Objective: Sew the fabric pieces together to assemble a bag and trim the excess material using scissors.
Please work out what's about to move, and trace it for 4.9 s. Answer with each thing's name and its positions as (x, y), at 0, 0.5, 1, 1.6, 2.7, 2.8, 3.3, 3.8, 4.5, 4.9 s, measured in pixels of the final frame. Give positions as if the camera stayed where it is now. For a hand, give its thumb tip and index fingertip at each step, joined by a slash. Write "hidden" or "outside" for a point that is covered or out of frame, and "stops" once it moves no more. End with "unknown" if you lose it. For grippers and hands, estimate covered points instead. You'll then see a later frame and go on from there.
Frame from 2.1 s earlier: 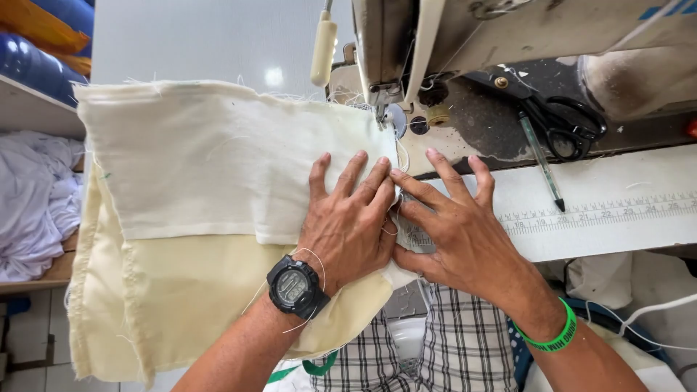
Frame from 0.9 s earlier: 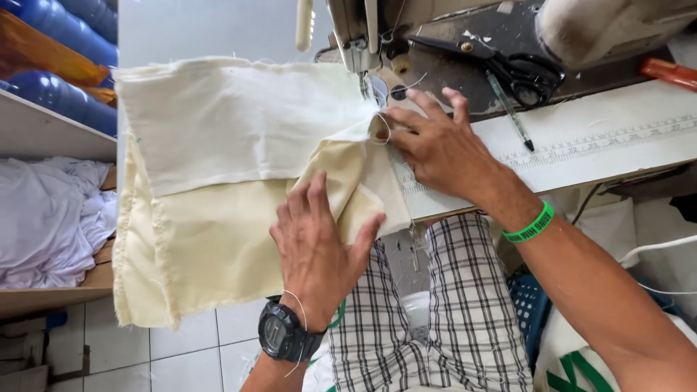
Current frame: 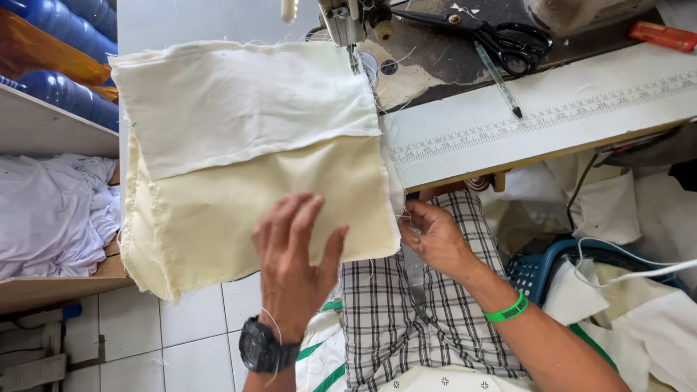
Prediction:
white and cream fabric bag with green handles: (257, 161) (255, 151) (258, 166) (263, 178) (265, 178) (267, 177) (269, 177) (276, 167) (270, 163) (257, 164)
left hand: (346, 230)/(321, 200) (296, 176)/(278, 119) (352, 271)/(364, 256) (380, 258)/(390, 252) (404, 279)/(405, 260) (408, 279)/(407, 261) (396, 279)/(410, 265) (373, 114)/(370, 111) (371, 118)/(367, 101) (369, 124)/(371, 100)
right hand: (390, 229)/(385, 217) (388, 244)/(380, 235) (378, 265)/(369, 246) (395, 267)/(395, 260) (410, 273)/(409, 270) (414, 275)/(413, 270) (421, 209)/(392, 202) (405, 202)/(393, 203) (410, 196)/(390, 196) (401, 203)/(382, 200)

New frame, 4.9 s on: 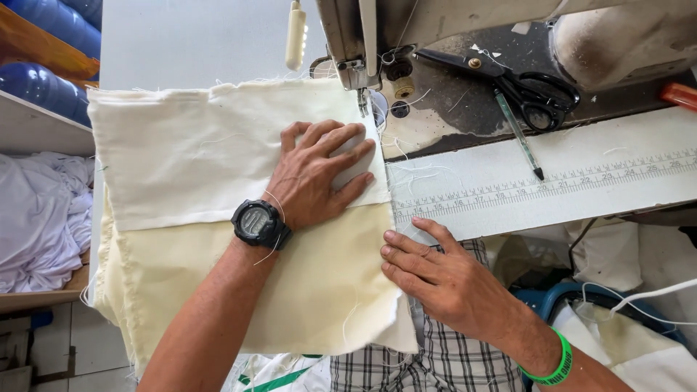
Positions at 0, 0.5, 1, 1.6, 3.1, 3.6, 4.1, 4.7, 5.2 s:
white and cream fabric bag with green handles: (242, 220) (239, 209) (239, 202) (239, 203) (248, 110) (251, 103) (239, 109) stops
left hand: (371, 175)/(374, 148) (368, 168)/(373, 147) (367, 158)/(370, 139) (326, 77)/(340, 64) unknown
right hand: (403, 271)/(382, 266) (401, 260)/(381, 258) (398, 243)/(380, 243) (398, 243)/(380, 243) (394, 177)/(368, 157) (391, 219)/(394, 211) (388, 218)/(392, 206) (388, 230)/(390, 222) (374, 215)/(369, 202)

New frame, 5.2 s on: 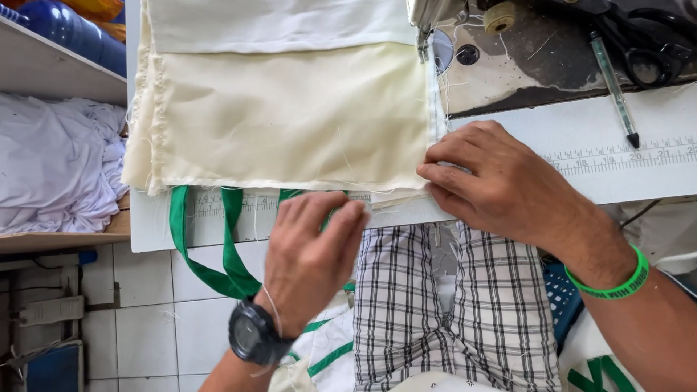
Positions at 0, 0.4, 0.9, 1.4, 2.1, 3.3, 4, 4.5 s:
white and cream fabric bag with green handles: (285, 54) (288, 56) (280, 50) (276, 47) (288, 29) (293, 40) (283, 40) (288, 46)
left hand: (365, 215)/(358, 202) (370, 221)/(366, 189) (316, 208)/(306, 191) (303, 165)/(237, 157) (329, 172)/(294, 179) (397, 186)/(399, 181) (367, 114)/(356, 100) (418, 149)/(410, 141)
right hand: (427, 185)/(424, 171) (432, 175)/(434, 171) (433, 177)/(431, 165) (450, 151)/(448, 132) (427, 161)/(422, 147) (423, 205)/(423, 187) (373, 172)/(364, 152) (309, 220)/(328, 183)

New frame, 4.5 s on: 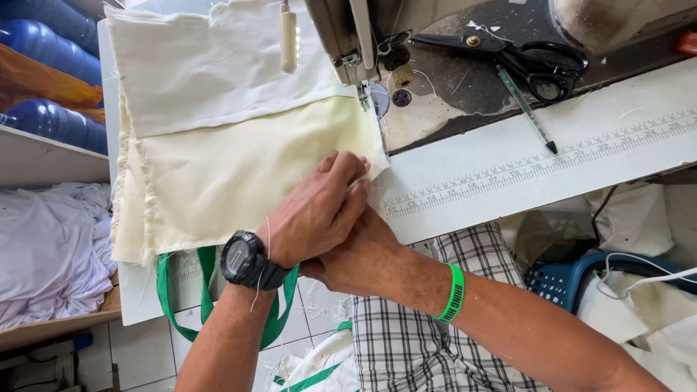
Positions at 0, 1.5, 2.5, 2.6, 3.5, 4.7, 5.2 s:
white and cream fabric bag with green handles: (242, 122) (247, 119) (244, 125) (243, 122) (232, 86) (225, 71) (233, 65)
left hand: (367, 187)/(360, 181) (372, 220)/(378, 211) (384, 196)/(381, 156) (384, 196)/(380, 154) (368, 150)/(359, 107) (364, 143)/(370, 129) (372, 134)/(366, 137)
right hand: (286, 265)/(300, 228) (391, 243)/(393, 216) (395, 250)/(398, 219) (395, 247)/(397, 217) (382, 199)/(386, 171) (389, 165)/(382, 147) (387, 164)/(390, 150)

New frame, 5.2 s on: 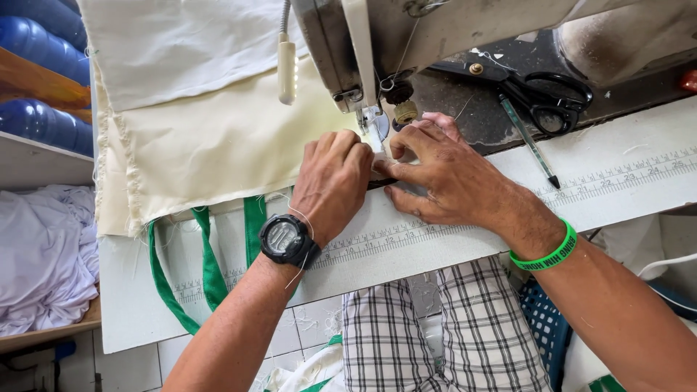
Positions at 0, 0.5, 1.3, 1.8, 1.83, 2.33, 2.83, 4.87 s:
white and cream fabric bag with green handles: (227, 85) (229, 86) (218, 91) (215, 86) (215, 85) (213, 76) (207, 74) (203, 57)
left hand: (369, 157)/(363, 160) (361, 168)/(366, 167) (364, 182)/(366, 162) (363, 173)/(363, 162) (362, 172)/(363, 161) (357, 151)/(358, 141) (359, 153)/(359, 134) (350, 145)/(352, 119)
right hand: (385, 190)/(387, 175) (385, 189)/(386, 176) (390, 176)/(382, 167) (388, 172)/(377, 161) (388, 171)/(377, 160) (395, 162)/(381, 130) (657, 93)/(660, 57) unknown

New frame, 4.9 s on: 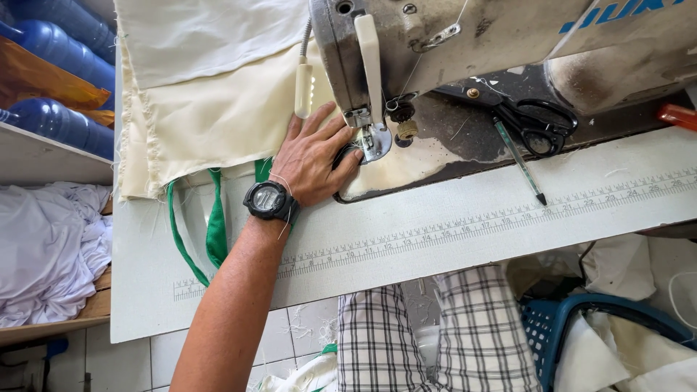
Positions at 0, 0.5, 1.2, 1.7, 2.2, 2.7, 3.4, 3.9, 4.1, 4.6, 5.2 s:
white and cream fabric bag with green handles: (227, 70) (162, 102) (160, 293) (134, 288) (136, 279) (157, 274) (261, 314) (255, 314) (256, 314) (275, 322) (279, 320)
large black scissors: (501, 107) (501, 107) (566, 121) (431, 328) (419, 287) (464, 300) (541, 340) (484, 314) (487, 315) (505, 328) (493, 324)
left hand: (357, 155)/(359, 131) (287, 119)/(270, 87) (310, 241)/(300, 205) (301, 257)/(267, 245) (294, 257)/(253, 234) (280, 234)/(248, 183) (367, 291)/(324, 243) (367, 292)/(322, 243) (367, 291)/(322, 244) (357, 287)/(301, 228) (336, 273)/(265, 215)

